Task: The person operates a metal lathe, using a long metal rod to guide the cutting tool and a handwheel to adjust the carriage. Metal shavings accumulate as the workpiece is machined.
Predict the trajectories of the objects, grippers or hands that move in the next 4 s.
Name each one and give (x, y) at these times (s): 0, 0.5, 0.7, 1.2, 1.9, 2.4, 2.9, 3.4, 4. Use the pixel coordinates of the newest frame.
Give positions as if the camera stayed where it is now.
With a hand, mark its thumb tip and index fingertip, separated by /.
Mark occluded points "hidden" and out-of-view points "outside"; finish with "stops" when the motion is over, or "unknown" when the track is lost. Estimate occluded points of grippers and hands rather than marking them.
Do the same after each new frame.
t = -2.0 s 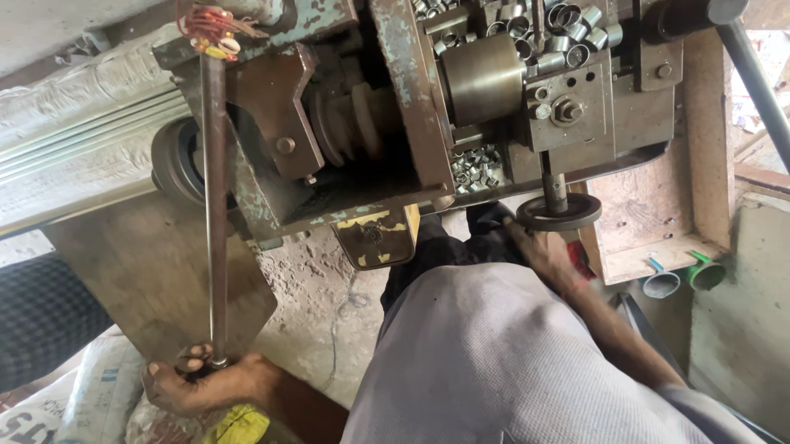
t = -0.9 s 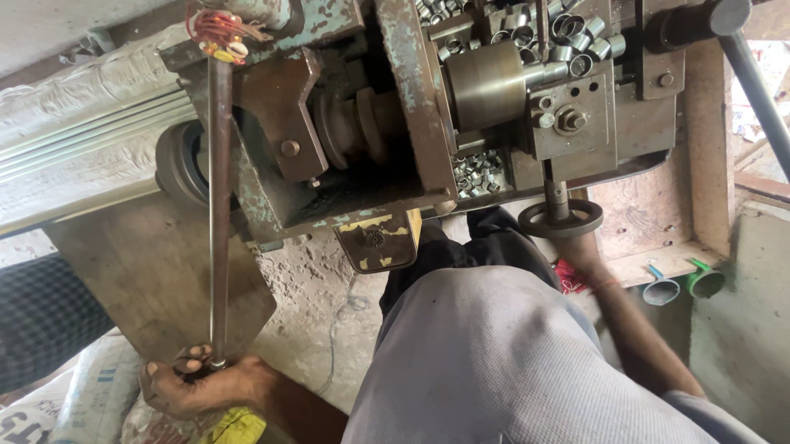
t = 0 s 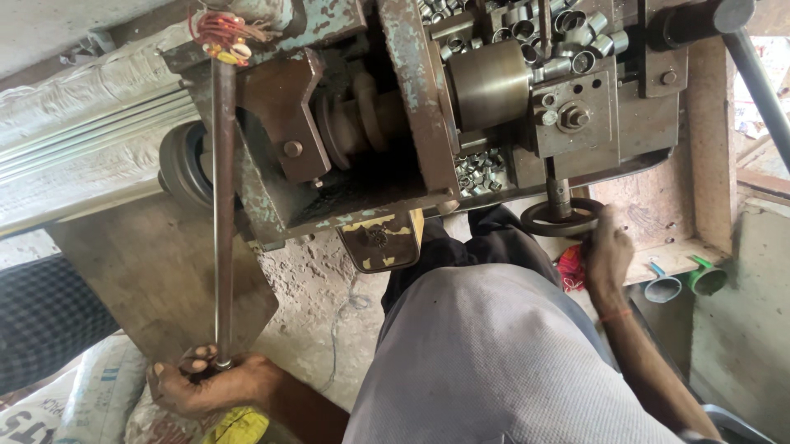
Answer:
right hand: (602, 213)/(573, 230) (563, 241)/(553, 238) (535, 228)/(538, 224) (565, 227)/(553, 214) (624, 197)/(582, 216) (532, 220)/(532, 223) (540, 227)/(534, 218) (566, 225)/(558, 214) (628, 199)/(584, 221)

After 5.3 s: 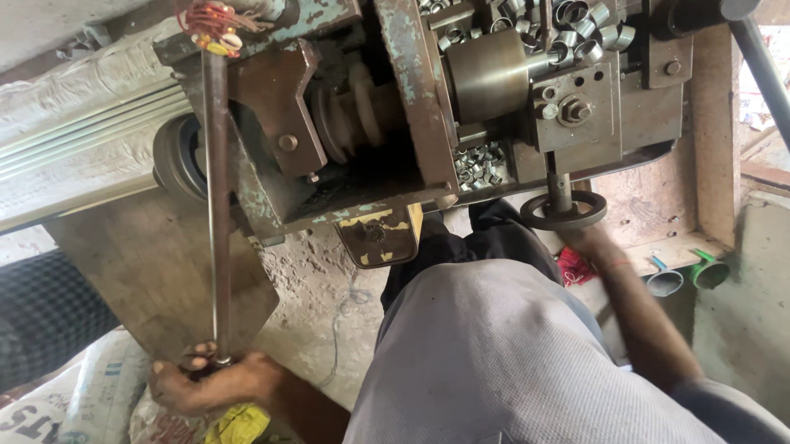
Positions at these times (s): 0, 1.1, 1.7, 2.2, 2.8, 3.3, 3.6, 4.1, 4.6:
right hand: (545, 222)/(535, 215) (625, 198)/(584, 223) (553, 221)/(552, 225) (549, 219)/(539, 210) (540, 227)/(538, 227) (624, 199)/(579, 214) (626, 192)/(584, 219) (569, 225)/(563, 228) (538, 221)/(532, 216)

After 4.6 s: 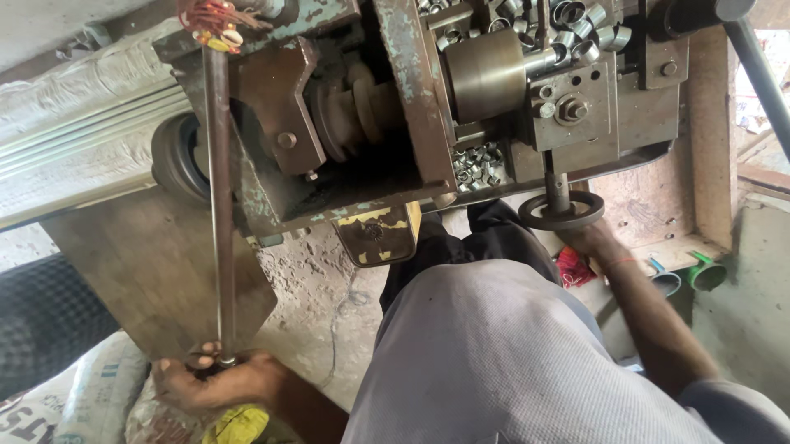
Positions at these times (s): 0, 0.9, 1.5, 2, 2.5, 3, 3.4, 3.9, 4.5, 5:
left hand: (166, 365)/(165, 364) (155, 366)/(158, 363) (156, 366)/(159, 362) (158, 364)/(157, 361) (152, 367)/(152, 361) (150, 364)/(152, 361) (153, 365)/(155, 361) (156, 364)/(153, 356) (167, 364)/(165, 360) (149, 365)/(149, 360)
right hand: (539, 219)/(533, 214) (625, 199)/(582, 209) (577, 215)/(554, 241) (537, 244)/(534, 237) (540, 233)/(534, 235) (584, 211)/(562, 229) (630, 194)/(589, 225) (549, 216)/(545, 216) (552, 221)/(549, 217) (535, 226)/(533, 231)

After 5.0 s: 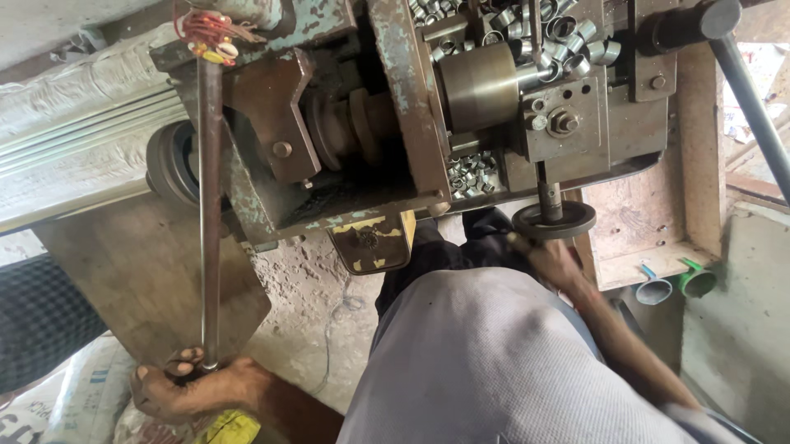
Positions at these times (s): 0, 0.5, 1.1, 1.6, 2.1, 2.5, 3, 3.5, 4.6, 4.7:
left hand: (145, 372)/(145, 367) (147, 373)/(147, 367) (152, 369)/(151, 361) (159, 372)/(162, 371) (148, 375)/(146, 366) (148, 373)/(148, 366) (147, 373)/(147, 366) (150, 370)/(151, 365) (140, 374)/(143, 364) (141, 374)/(142, 366)
right hand: (529, 230)/(528, 235) (620, 204)/(575, 218) (544, 225)/(536, 239) (531, 245)/(534, 243) (542, 235)/(536, 234) (547, 224)/(534, 237) (616, 202)/(578, 237) (523, 229)/(525, 230) (557, 226)/(554, 219) (544, 228)/(541, 226)

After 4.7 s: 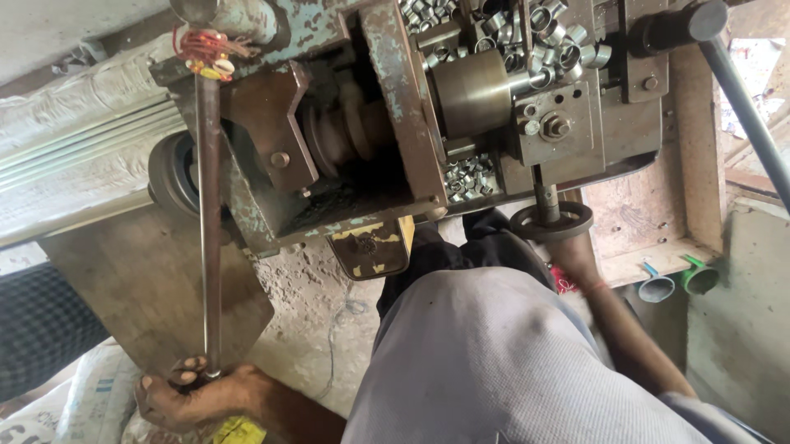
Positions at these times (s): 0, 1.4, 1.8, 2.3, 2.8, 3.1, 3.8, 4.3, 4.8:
left hand: (146, 384)/(147, 376) (150, 383)/(150, 376) (164, 381)/(162, 377) (150, 385)/(151, 379) stops
right hand: (543, 232)/(540, 230) (565, 233)/(558, 240) (544, 228)/(538, 215) (545, 231)/(541, 225) (617, 207)/(576, 223) (619, 202)/(582, 239) (545, 248)/(538, 243) (539, 245)/(534, 241) (550, 231)/(537, 243)

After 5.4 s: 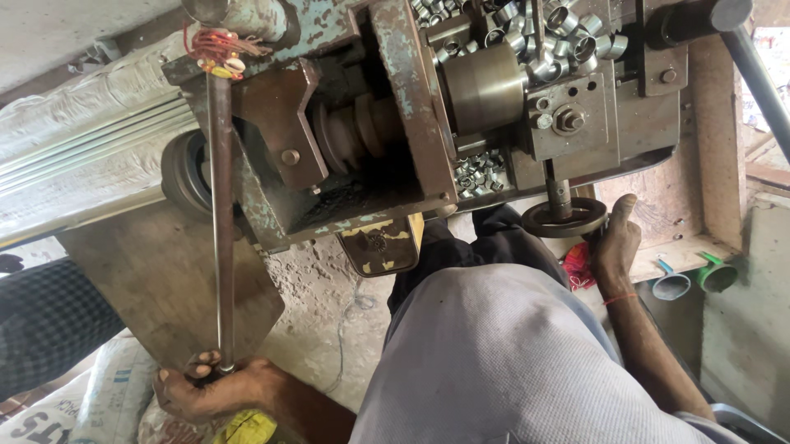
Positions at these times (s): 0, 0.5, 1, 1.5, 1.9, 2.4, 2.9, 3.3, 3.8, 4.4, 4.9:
right hand: (634, 199)/(597, 236) (564, 222)/(560, 222) (552, 224)/(538, 215) (556, 227)/(554, 223) (629, 206)/(587, 218) (597, 213)/(578, 224) (568, 238)/(561, 242) (546, 224)/(540, 218) (539, 226)/(540, 230) (631, 196)/(600, 236) (555, 220)/(550, 224)

